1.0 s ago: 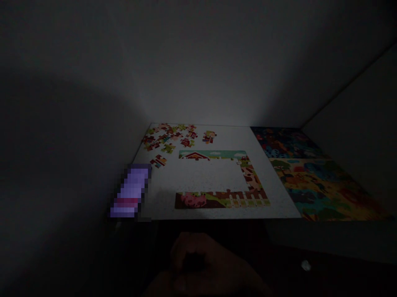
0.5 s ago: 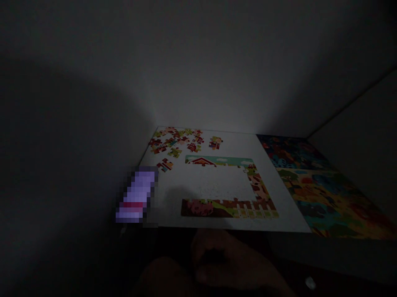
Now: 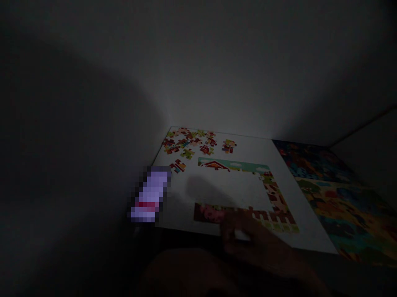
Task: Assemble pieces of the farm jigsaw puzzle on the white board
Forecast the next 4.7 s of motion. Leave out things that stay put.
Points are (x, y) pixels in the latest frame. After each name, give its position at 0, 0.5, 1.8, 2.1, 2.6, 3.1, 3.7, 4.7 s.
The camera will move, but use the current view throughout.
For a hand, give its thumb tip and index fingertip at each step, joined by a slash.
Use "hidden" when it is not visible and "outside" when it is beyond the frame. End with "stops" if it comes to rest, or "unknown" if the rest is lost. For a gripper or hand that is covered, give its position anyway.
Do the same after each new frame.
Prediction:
yellow-green and peach jigsaw piece: (230, 144) (230, 144) (233, 145) (234, 145) (240, 144) (239, 142) (243, 126) (208, 183)
left hand: outside/(245, 282) (205, 204)/(207, 192) (204, 200)/(205, 191) (202, 201)/(205, 191) (199, 200)/(204, 191) (198, 197)/(205, 191) (199, 198)/(206, 193) (199, 197)/(202, 193)
right hand: (225, 248)/(225, 246) (236, 147)/(233, 143) (232, 148)/(232, 143) (233, 150)/(233, 140) (243, 143)/(242, 144) (241, 146)/(241, 145) (245, 133)/(248, 130) (211, 189)/(212, 180)

